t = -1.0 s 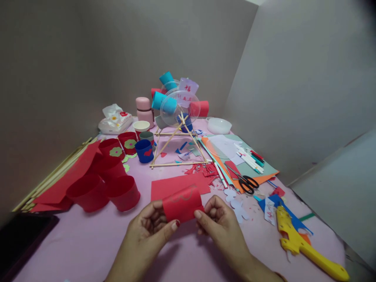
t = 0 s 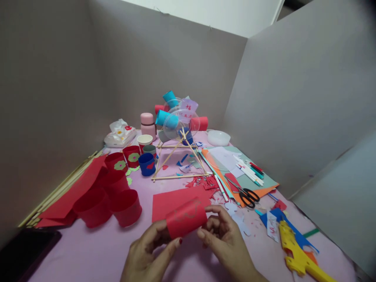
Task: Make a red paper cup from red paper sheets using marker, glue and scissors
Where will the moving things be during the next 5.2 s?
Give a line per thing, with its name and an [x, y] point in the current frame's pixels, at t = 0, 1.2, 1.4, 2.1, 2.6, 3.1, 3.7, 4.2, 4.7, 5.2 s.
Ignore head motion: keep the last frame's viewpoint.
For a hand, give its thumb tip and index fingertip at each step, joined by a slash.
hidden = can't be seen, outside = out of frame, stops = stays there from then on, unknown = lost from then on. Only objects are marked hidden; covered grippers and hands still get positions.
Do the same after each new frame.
red paper tube: [186, 218] [185, 218] [186, 218] [187, 214] [182, 218] [183, 226] [192, 223] [192, 220] [196, 249] [195, 251]
left hand: [179, 239]/[179, 226] [176, 229]/[176, 240] [177, 229]/[178, 234] [177, 239]/[177, 230] [176, 238]/[176, 239] [182, 233]/[187, 232] [184, 247]/[195, 247] [180, 248]/[192, 247] [174, 222]/[175, 215] [173, 227]/[181, 217]
right hand: [197, 230]/[201, 213] [198, 223]/[198, 230] [197, 225]/[197, 231] [200, 219]/[200, 227] [193, 230]/[193, 233] [191, 234]/[191, 246] [212, 217]/[205, 217] [204, 232]/[205, 227] [202, 274]/[194, 234] outside/[187, 221]

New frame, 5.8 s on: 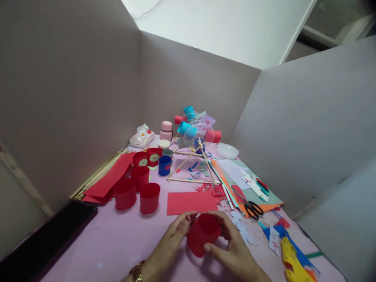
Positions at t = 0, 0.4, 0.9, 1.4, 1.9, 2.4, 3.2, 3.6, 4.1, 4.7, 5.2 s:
red paper tube: [203, 234] [208, 232] [211, 215] [207, 216] [206, 218] [197, 216] [159, 181] [153, 181] [156, 181] [155, 177] [153, 179]
left hand: [191, 217]/[201, 214] [200, 226]/[209, 221] [199, 232]/[196, 223] [198, 224]/[197, 232] [192, 218]/[198, 229] [193, 222]/[193, 235] [199, 251]/[206, 250] [200, 253]/[207, 252] [197, 253]/[207, 250] stops
right hand: [204, 246]/[206, 216] [215, 233]/[209, 224] [219, 213]/[218, 229] [209, 223]/[204, 227] [209, 223]/[200, 224] [210, 221]/[209, 231] [176, 183]/[176, 186] [167, 186]/[166, 187] [168, 184]/[165, 185] [167, 185]/[163, 187] [168, 178]/[164, 179]

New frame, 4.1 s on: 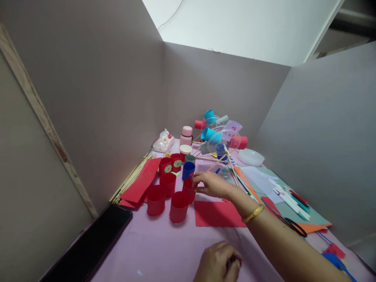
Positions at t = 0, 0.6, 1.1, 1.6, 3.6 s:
left hand: [232, 270]/[244, 269] [230, 269]/[242, 268] [231, 272]/[243, 268] [238, 275]/[249, 275] unknown
right hand: [195, 190]/[193, 192] [195, 192]/[191, 194] [197, 186]/[194, 186] [185, 209]/[185, 212] [178, 181]/[176, 176]

